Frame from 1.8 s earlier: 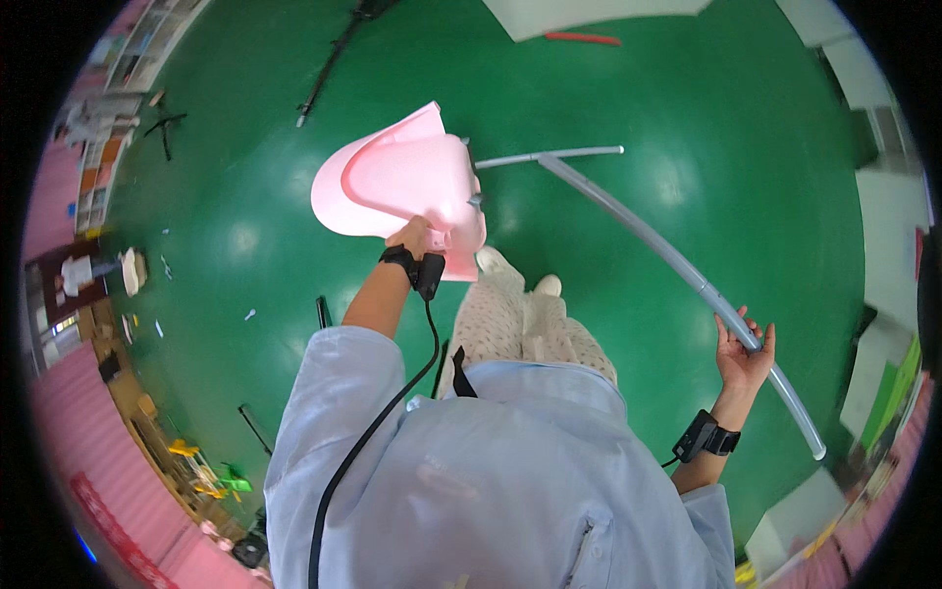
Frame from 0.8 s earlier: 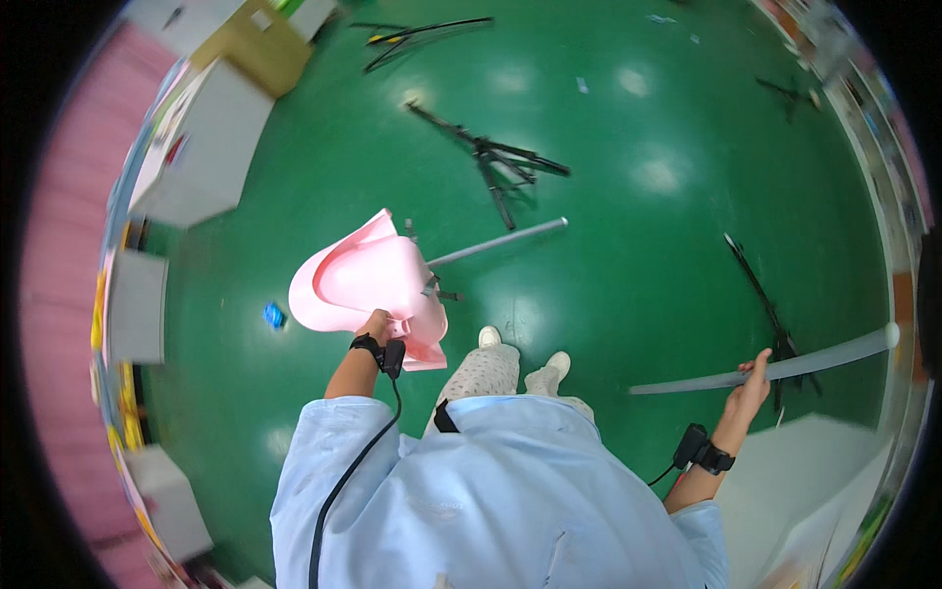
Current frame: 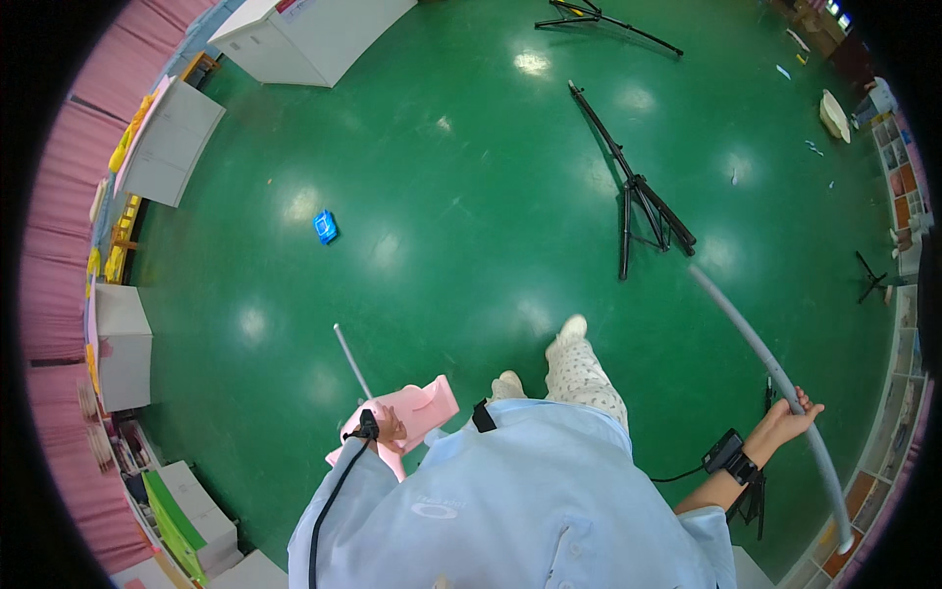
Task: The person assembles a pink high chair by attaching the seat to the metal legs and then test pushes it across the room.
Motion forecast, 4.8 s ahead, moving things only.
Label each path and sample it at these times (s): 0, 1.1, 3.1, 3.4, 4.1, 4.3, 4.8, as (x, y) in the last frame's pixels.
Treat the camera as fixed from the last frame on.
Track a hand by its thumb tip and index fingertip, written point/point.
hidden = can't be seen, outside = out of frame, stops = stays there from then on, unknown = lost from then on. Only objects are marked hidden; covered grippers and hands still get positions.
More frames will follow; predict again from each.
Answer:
pink high chair seat with one fitted leg: (405, 417) (446, 57) outside outside outside outside outside
gray metal chair leg: (787, 386) (692, 39) outside outside outside outside outside
left hand: (392, 391)/(404, 393) (431, 59)/(444, 60) outside outside outside outside outside
right hand: (823, 408)/(806, 410) (723, 27)/(719, 28) outside outside outside outside outside

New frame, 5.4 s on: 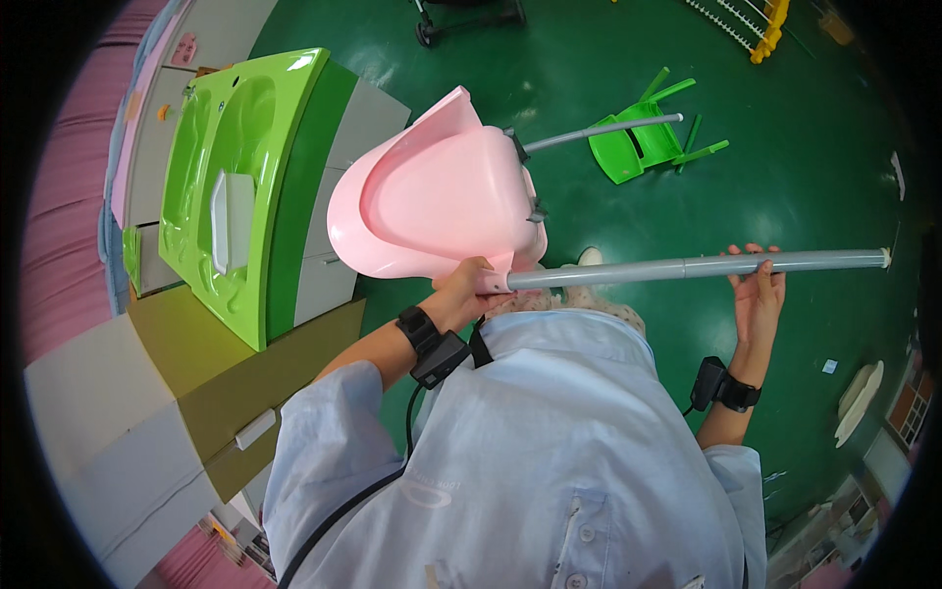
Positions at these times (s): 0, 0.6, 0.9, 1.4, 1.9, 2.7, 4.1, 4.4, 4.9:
pink high chair seat with one fitted leg: (439, 199) (441, 195) (442, 191) (448, 187) (440, 195) (486, 160) (882, 189) (902, 191) hidden
gray metal chair leg: (692, 267) (693, 272) (695, 274) (699, 266) (694, 253) (723, 267) (912, 268) hidden hidden
left hand: (489, 269)/(492, 268) (494, 270)/(493, 271) (504, 268)/(501, 270) (508, 254)/(505, 257) (496, 258)/(497, 263) (473, 224)/(469, 232) (768, 64)/(761, 50) (841, 100)/(838, 91) unknown
right hand: (769, 264)/(767, 246) (751, 262)/(751, 255) (775, 254)/(767, 260) (792, 246)/(780, 268) (789, 247)/(772, 254) (807, 254)/(779, 281) unknown

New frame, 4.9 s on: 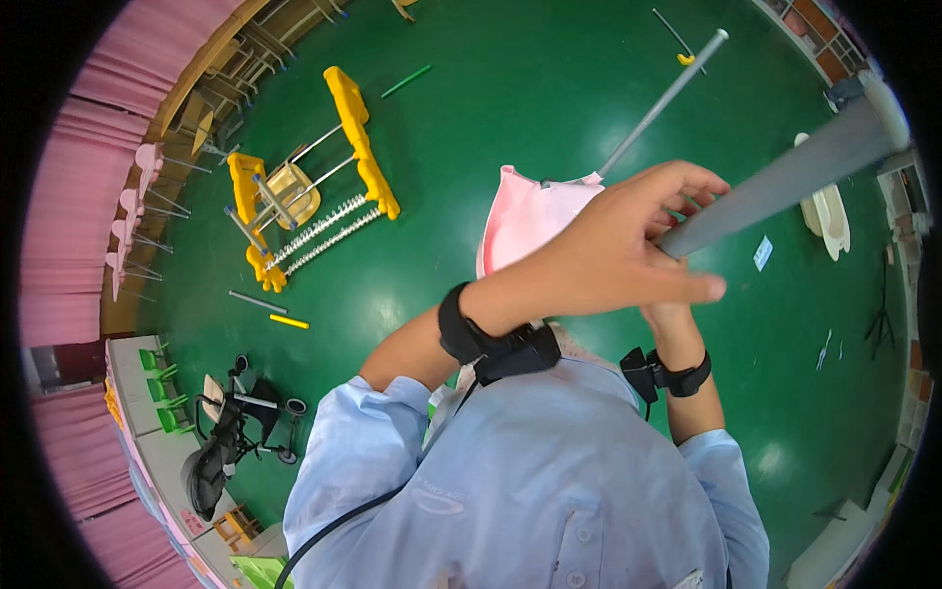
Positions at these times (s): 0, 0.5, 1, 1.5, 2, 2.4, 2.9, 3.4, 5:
pink high chair seat with one fitted leg: (533, 218) outside outside outside outside outside (635, 3) (630, 32) hidden
gray metal chair leg: (699, 230) outside outside outside outside outside outside (629, 12) hidden
gray metal chair leg: (679, 40) (679, 40) (679, 40) (679, 40) (679, 40) (679, 40) (679, 40) (679, 40) (653, 16)
left hand: (709, 293)/(717, 213) outside outside outside outside outside outside outside unknown
right hand: (620, 238)/(635, 253) (692, 43)/(688, 30) (783, 52)/(780, 55) (771, 23)/(770, 25) (767, 30)/(766, 32) (741, 28)/(741, 30) (730, 40)/(731, 43) (760, 73)/(760, 82) (645, 18)/(651, 22)

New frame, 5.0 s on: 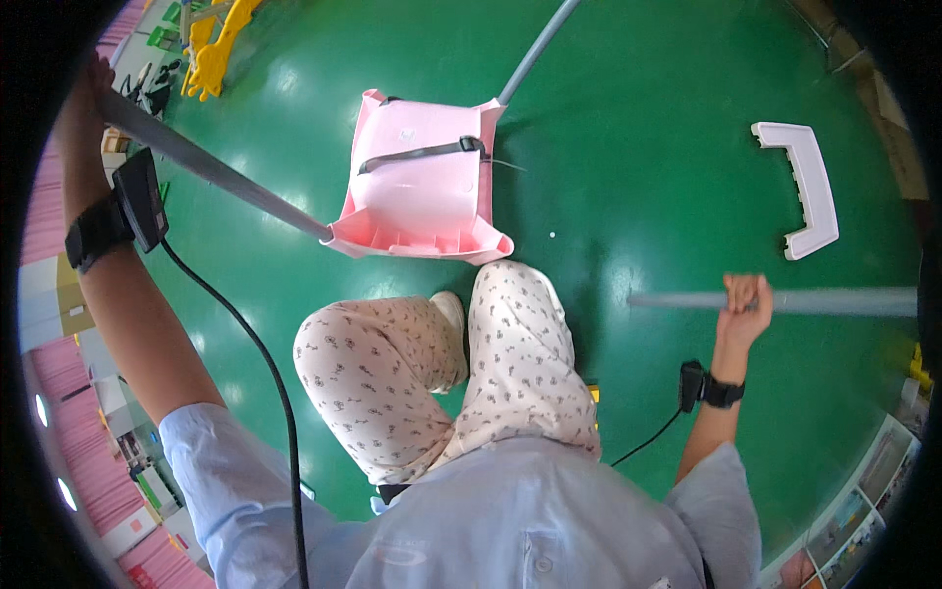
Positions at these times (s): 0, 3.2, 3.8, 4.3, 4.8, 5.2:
pink high chair seat with one fitted leg: hidden (369, 216) (371, 227) (362, 188) (68, 234) hidden
gray metal chair leg: (780, 302) (570, 282) (568, 279) (581, 270) (596, 381) hidden
right hand: (760, 265)/(748, 292) (601, 311)/(628, 231) (605, 258)/(638, 266) (693, 295)/(691, 302) unknown

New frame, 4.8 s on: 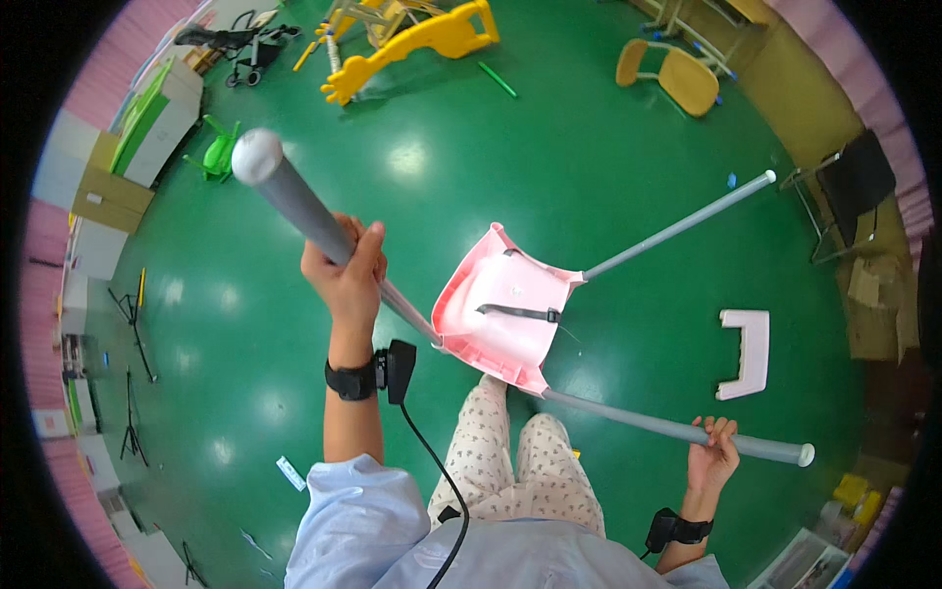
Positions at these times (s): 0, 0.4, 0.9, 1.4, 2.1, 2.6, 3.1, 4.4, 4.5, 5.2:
pink high chair seat with one fitted leg: (505, 312) (139, 412) (75, 206) (180, 24) (177, 8) outside outside outside outside outside
gray metal chair leg: (353, 258) (74, 396) (84, 368) (104, 178) (135, 93) (165, 42) (178, 30) outside outside outside
gray metal chair leg: (680, 430) (738, 350) (609, 122) outside outside outside outside outside outside (313, 3)
left hand: (377, 230)/(353, 244) (144, 322)/(133, 346) (98, 338)/(96, 360) (111, 181)/(104, 195) (136, 101)/(131, 107) (160, 46)/(160, 50) (174, 33)/(174, 36) outside outside outside
right hand: (726, 431)/(725, 440) (801, 309)/(798, 335) (614, 26)/(636, 66) outside outside outside outside outside outside outside

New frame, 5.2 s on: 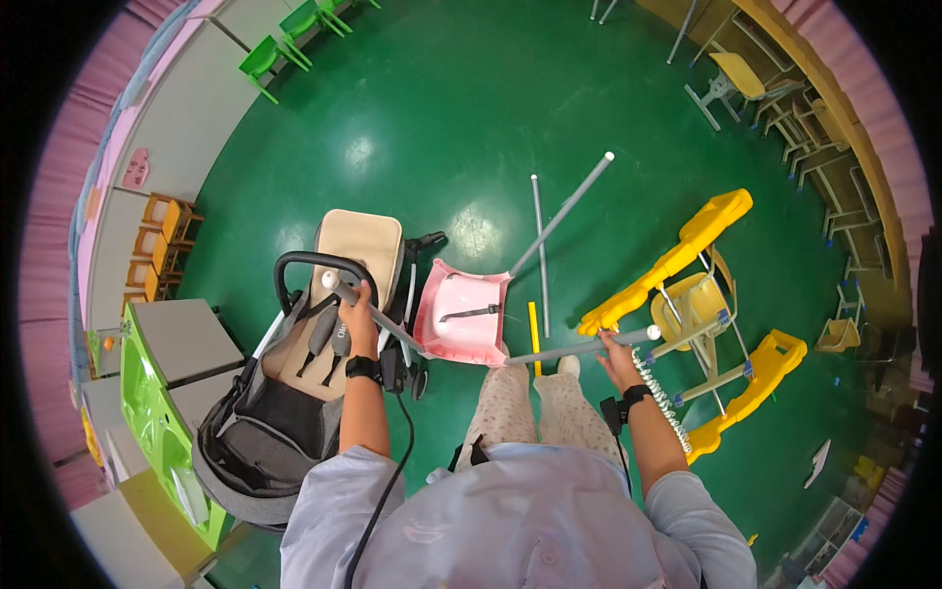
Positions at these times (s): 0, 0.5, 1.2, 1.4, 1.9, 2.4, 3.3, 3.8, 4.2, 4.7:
pink high chair seat with one fitted leg: (464, 314) (494, 313) (487, 304) (475, 304) (474, 301) (485, 320) (484, 356) (497, 371) stops
gray metal chair leg: (375, 315) (387, 327) (361, 308) (350, 311) (361, 307) (401, 351) (506, 417) (545, 479) stops
gray metal chair leg: (581, 348) (600, 342) (598, 329) (586, 329) (558, 324) (586, 371) (552, 408) (565, 422) stops
gray metal chair leg: (542, 255) (542, 255) (542, 255) (542, 255) (548, 264) (681, 329) (659, 235) (477, 266) (564, 233) (601, 368)
left hand: (364, 282)/(365, 297) (377, 295)/(375, 308) (369, 269)/(368, 280) (346, 257)/(350, 272) (375, 269)/(375, 286) (412, 341)/(406, 343) (469, 389)/(463, 383) (584, 341)/(562, 318) (580, 314)/(574, 288) (576, 360)/(589, 356)
right hand: (603, 334)/(605, 336) (601, 348)/(601, 332) (567, 360)/(570, 359) (547, 336)/(554, 330) (565, 335)/(566, 340) (649, 412)/(649, 422) (677, 369)/(682, 376) (616, 384)/(615, 377) (699, 332)/(697, 322) (765, 362)/(755, 352)

